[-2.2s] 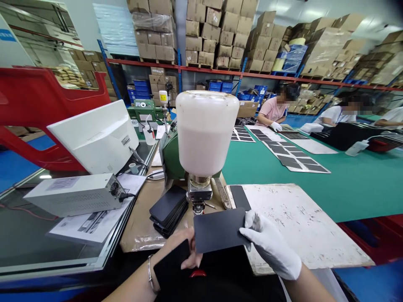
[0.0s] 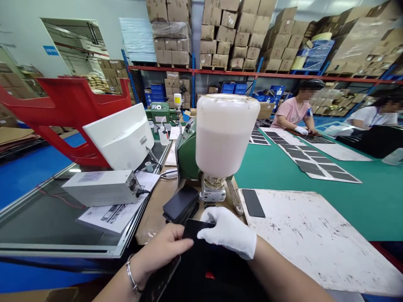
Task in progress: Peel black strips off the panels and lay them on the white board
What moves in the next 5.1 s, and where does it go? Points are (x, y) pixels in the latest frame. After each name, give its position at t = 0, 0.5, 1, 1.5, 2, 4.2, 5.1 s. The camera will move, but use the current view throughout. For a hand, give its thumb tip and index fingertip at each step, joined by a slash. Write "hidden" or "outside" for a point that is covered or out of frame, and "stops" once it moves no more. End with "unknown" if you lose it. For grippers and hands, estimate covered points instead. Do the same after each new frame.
black rectangular panel: (196, 256) (240, 217) (170, 224) (226, 252) (196, 243) (270, 202) (270, 202)
black rectangular panel: (161, 281) (195, 242) (118, 269) (177, 237) (140, 253) (209, 215) (235, 243)
left hand: (196, 249)/(195, 253) (218, 207)/(211, 219) (145, 222)/(142, 237) (206, 208)/(215, 228) (167, 205)/(191, 210) (193, 217)/(195, 220) (231, 214)/(234, 217)
right hand: (202, 235)/(206, 228) (256, 216)/(252, 214) (187, 218)/(186, 221) (220, 242)/(217, 233) (194, 224)/(189, 217) (230, 212)/(229, 224) (242, 214)/(228, 211)

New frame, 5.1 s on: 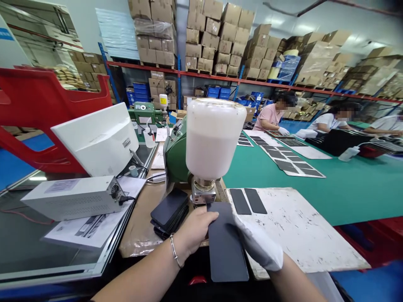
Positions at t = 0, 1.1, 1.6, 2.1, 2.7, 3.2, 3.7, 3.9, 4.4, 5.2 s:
black rectangular panel: (227, 243) (232, 221) (166, 221) (187, 263) (192, 246) (232, 221) (263, 200) (271, 194) (271, 201) (271, 201)
black rectangular panel: hidden hidden hidden hidden hidden hidden (173, 199) (174, 197) (170, 200) (187, 284)
left hand: (222, 215)/(224, 218) (212, 217)/(210, 225) (148, 215)/(146, 227) unknown
right hand: (232, 214)/(218, 212) (248, 220)/(248, 224) (189, 219)/(184, 217) (201, 258)/(201, 242) (194, 227)/(189, 221) (229, 222)/(226, 216) unknown

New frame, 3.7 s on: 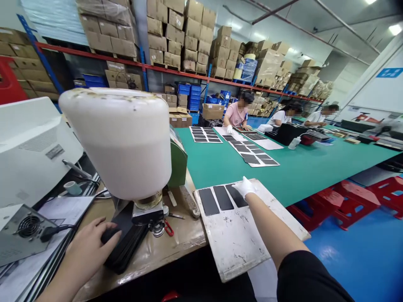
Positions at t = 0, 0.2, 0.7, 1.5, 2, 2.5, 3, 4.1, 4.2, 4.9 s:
black rectangular panel: (226, 202) (234, 194) (232, 203) stops
black rectangular panel: (123, 222) (123, 220) (114, 226) outside (167, 292) (179, 238) outside outside outside (173, 242)
left hand: (120, 230)/(116, 227) (127, 230)/(116, 229) (114, 237)/(105, 237) outside (116, 278)/(133, 283) (154, 257)/(160, 258) unknown

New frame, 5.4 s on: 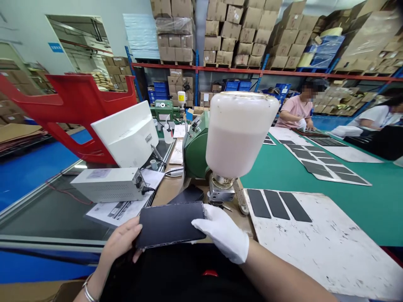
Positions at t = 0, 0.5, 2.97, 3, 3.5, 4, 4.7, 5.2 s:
black rectangular panel: (171, 224) (223, 252) (279, 243) stops
black rectangular panel: (126, 268) (190, 258) (201, 213) (194, 214) (224, 225) (239, 216) (230, 247) (203, 241)
left hand: (147, 225)/(151, 228) (222, 230)/(219, 242) (182, 224)/(186, 214) (175, 225)/(179, 215) (205, 235)/(209, 219) (218, 222)/(224, 215) (232, 220)/(237, 219) (199, 209)/(203, 205)
right hand: (191, 223)/(185, 217) (228, 251)/(225, 242) (219, 211)/(226, 234) (212, 212)/(218, 232) (239, 222)/(235, 233) (253, 215)/(256, 237) (261, 222)/(242, 215) (209, 215)/(197, 205)

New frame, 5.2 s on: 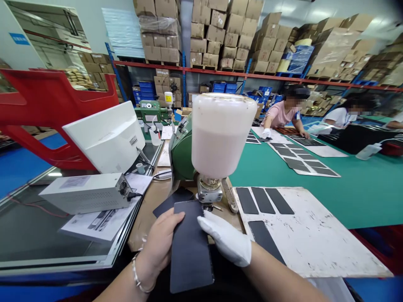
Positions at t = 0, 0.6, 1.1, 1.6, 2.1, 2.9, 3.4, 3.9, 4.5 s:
black rectangular panel: (191, 247) (223, 238) (214, 217) (175, 231) (214, 254) (180, 252) (286, 231) (287, 240) (287, 240)
black rectangular panel: hidden hidden hidden hidden hidden hidden (180, 199) (177, 195) (198, 269)
left hand: (188, 214)/(191, 208) (212, 258)/(214, 255) (191, 212)/(191, 221) unknown
right hand: (198, 219)/(185, 210) (235, 221)/(240, 219) (231, 215)/(231, 217) (197, 224)/(187, 220) (218, 257)/(214, 240) (174, 230)/(168, 221) (279, 222)/(274, 203) unknown

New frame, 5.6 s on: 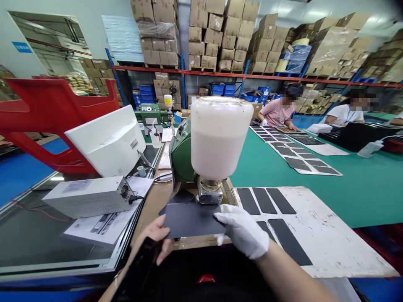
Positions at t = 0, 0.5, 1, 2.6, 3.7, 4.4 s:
black rectangular panel: (194, 220) (201, 243) (216, 245) (167, 234) (180, 251) (317, 236)
black rectangular panel: (137, 270) (167, 285) (188, 248) (115, 289) (113, 277) (169, 250)
left hand: (172, 227)/(176, 230) (190, 237)/(189, 223) (209, 214)/(209, 218) (144, 234)/(155, 234) (148, 224)/(169, 214) (191, 224)/(204, 225)
right hand: (216, 215)/(210, 218) (226, 216)/(219, 225) (224, 214)/(212, 214) (189, 225)/(188, 226) (176, 235)/(172, 226) (302, 209)/(301, 204)

